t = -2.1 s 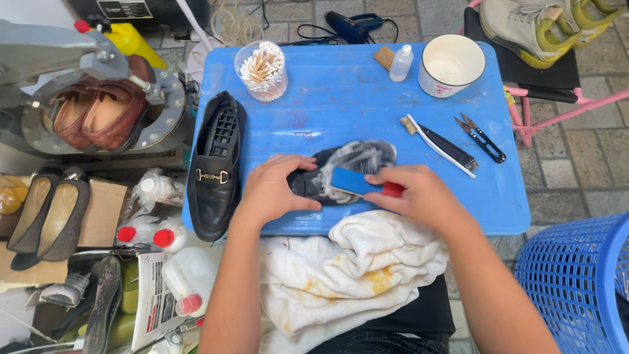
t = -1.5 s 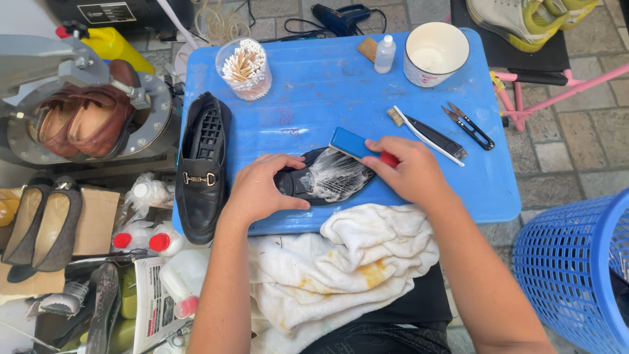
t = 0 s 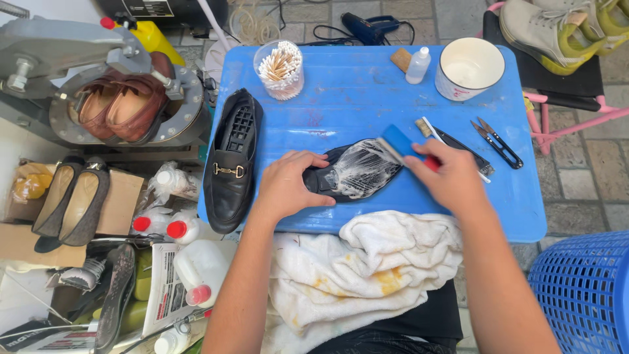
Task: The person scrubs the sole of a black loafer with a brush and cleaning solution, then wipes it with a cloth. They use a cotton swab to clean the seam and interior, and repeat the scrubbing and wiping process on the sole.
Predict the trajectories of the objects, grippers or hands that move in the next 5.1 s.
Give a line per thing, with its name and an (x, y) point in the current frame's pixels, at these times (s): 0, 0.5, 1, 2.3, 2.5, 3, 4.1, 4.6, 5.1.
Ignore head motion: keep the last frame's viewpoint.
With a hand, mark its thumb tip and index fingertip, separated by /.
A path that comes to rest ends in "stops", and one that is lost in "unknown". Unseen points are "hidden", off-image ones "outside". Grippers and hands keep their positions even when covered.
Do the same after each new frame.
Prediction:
black leather loafer: (352, 171) (351, 172) (351, 168) (347, 171) (349, 164) (346, 167) (353, 168) (340, 172) (352, 150)
blue and red scrub brush: (408, 148) (423, 156) (432, 153) (400, 167) (358, 187) (378, 183) (438, 171) stops
stained white towel: (359, 277) (359, 277) (359, 277) (359, 277) (359, 277) (359, 277) (359, 277) (351, 267) (343, 251)
left hand: (331, 203)/(324, 166) (331, 203)/(323, 166) (329, 201)/(322, 164) (329, 202)/(321, 163) (327, 201)/(321, 161) (328, 201)/(321, 162) (332, 199)/(323, 160) (317, 207)/(311, 168) (317, 197)/(283, 129)
right hand: (405, 162)/(415, 150) (428, 166)/(431, 154) (437, 166)/(442, 159) (400, 182)/(407, 166) (367, 200)/(372, 186) (379, 199)/(387, 184) (373, 243)/(378, 205) (373, 231)/(365, 222) (322, 203)/(305, 170)

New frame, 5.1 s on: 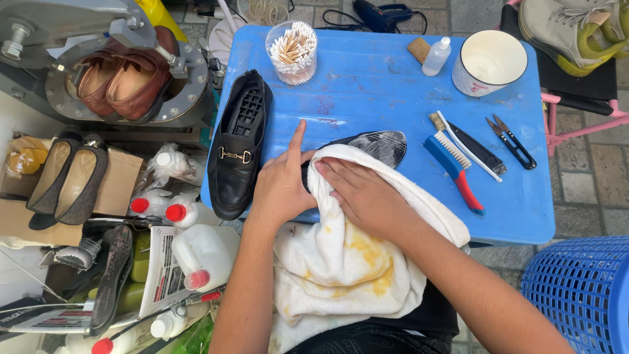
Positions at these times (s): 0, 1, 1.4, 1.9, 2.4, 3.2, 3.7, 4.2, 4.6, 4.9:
black leather loafer: (369, 146) (348, 165) (348, 171) (312, 185) (320, 180) (330, 172) (338, 172) (351, 172) (348, 171) (341, 172)
stained white towel: (356, 248) (353, 262) (358, 256) (351, 243) (359, 238) (364, 249) (364, 247) (358, 269) (362, 249) (365, 249)
left hand: (329, 191)/(299, 120) (329, 207)/(319, 136) (324, 216)/(325, 165) (316, 197)/(323, 165) (320, 200)/(326, 163) (325, 212)/(327, 165) (324, 209)/(327, 165) (327, 215)/(327, 167) (323, 211)/(328, 166) (324, 211)/(328, 165)
right hand: (335, 198)/(319, 163) (358, 228)/(361, 194) (364, 214)/(365, 201) (335, 186)/(336, 148) (364, 182)/(401, 148) (371, 165)/(377, 157) (385, 142)/(388, 133) (372, 208)/(376, 198) (407, 157)/(408, 151) (383, 144)/(390, 143)

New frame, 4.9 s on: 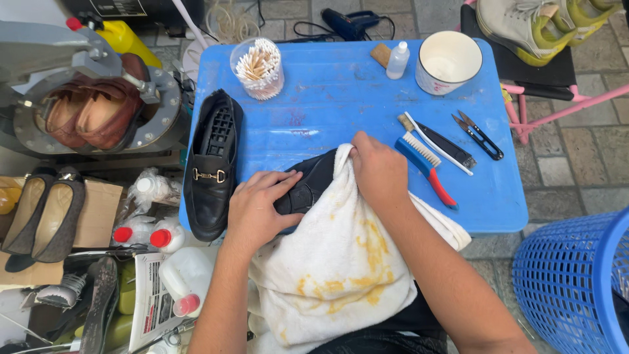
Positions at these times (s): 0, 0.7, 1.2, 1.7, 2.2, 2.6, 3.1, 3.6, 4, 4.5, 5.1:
black leather loafer: (314, 180) (319, 181) (325, 178) (338, 177) (333, 155) (331, 163) (330, 164) (312, 165) (327, 156) (330, 170) (332, 167)
stained white towel: (342, 254) (345, 254) (345, 268) (347, 279) (347, 279) (347, 279) (342, 285) (329, 263) (330, 270) stops
left hand: (301, 219)/(301, 175) (300, 221)/(302, 175) (304, 215)/(298, 170) (311, 209)/(295, 170) (313, 200)/(296, 155) (316, 202)/(301, 156) (317, 206)/(302, 158) (313, 205)/(307, 163) (314, 205)/(307, 168) (321, 214)/(306, 169) (316, 210)/(307, 168)
right hand: (353, 150)/(359, 148) (370, 157)/(375, 154) (368, 212)/(369, 208) (383, 198)/(407, 139) (370, 205)/(387, 181) (377, 201)/(375, 200) (364, 253)/(344, 241) (331, 175)/(326, 155) (319, 189)/(321, 175) (341, 209)/(341, 199) (322, 210)/(324, 201)

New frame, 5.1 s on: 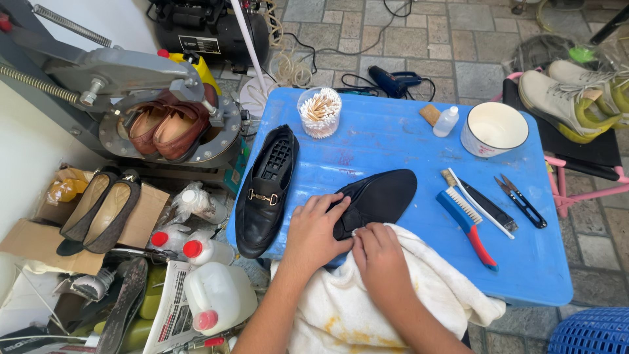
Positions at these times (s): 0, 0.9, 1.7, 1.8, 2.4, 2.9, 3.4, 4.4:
black leather loafer: (370, 202) (394, 191) (379, 216) (379, 216) (378, 199) (378, 194) (379, 201) (395, 202)
stained white towel: (374, 300) (378, 282) (374, 316) stops
left hand: (349, 240)/(347, 199) (346, 244)/(355, 205) (351, 248)/(349, 209) (348, 247)/(346, 209) (353, 236)/(345, 190) (355, 232)/(345, 177) (354, 237)/(348, 189) (366, 218)/(359, 184)
right hand: (357, 241)/(359, 232) (366, 214)/(370, 205) (395, 226)/(407, 207) (402, 210)/(419, 183) (383, 217)/(397, 175) (387, 216)/(401, 166) (399, 209)/(410, 179) (411, 209)/(421, 184)

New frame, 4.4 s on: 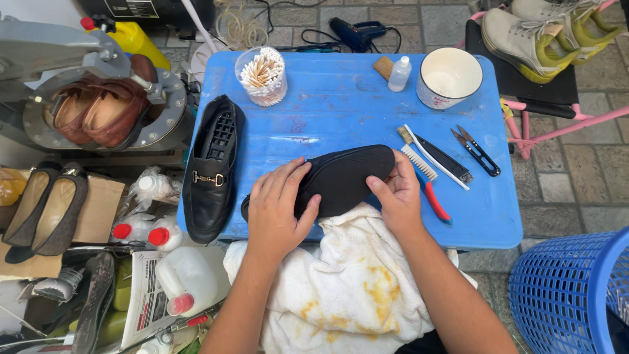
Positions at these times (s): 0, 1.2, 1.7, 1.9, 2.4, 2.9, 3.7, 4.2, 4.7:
black leather loafer: (332, 183) (304, 177) (304, 177) (304, 177) (304, 177) (317, 171) (321, 186) (307, 189) (309, 189)
cotton swab: hidden hidden hidden hidden (399, 141) (456, 75) (401, 134) (391, 168) (383, 179)
left hand: (319, 197)/(308, 162) (299, 107)/(289, 101) (263, 71)/(265, 71) (264, 55)/(260, 55) (399, 145)/(396, 138) (317, 211)/(288, 154) (311, 183)/(309, 163) (353, 205)/(336, 152) (353, 207)/(338, 156)
right hand: (371, 180)/(380, 153) (364, 177)/(365, 164) (363, 177)/(362, 168) (365, 175)/(364, 167) (388, 147)/(401, 127) (450, 73)/(461, 74) (409, 141)/(415, 141) (390, 172)/(387, 163) (383, 183)/(382, 177)

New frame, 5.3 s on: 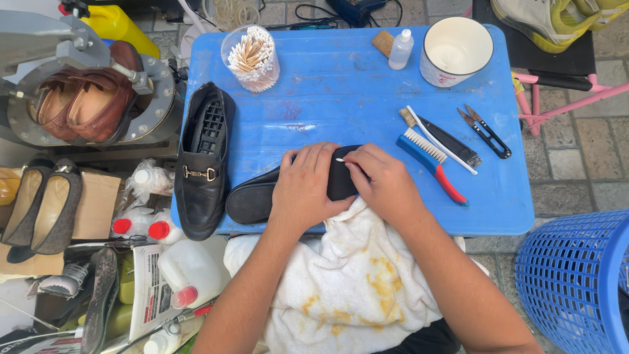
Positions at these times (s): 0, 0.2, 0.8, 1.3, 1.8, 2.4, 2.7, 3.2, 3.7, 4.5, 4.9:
cotton swab: (347, 161) (368, 163) (371, 162) (388, 164) (384, 163) (376, 157) (383, 158) (381, 158) (377, 157) (405, 159) (412, 162)
right hand: (351, 168)/(348, 160) (370, 169)/(368, 161) (374, 168)/(372, 160) (389, 167)/(388, 161) (384, 166)/(382, 160) (378, 161)/(377, 156) (387, 162)/(385, 159) (385, 161)/(383, 158) (381, 159)/(380, 156) (394, 161)/(400, 167) (385, 164)/(406, 173)

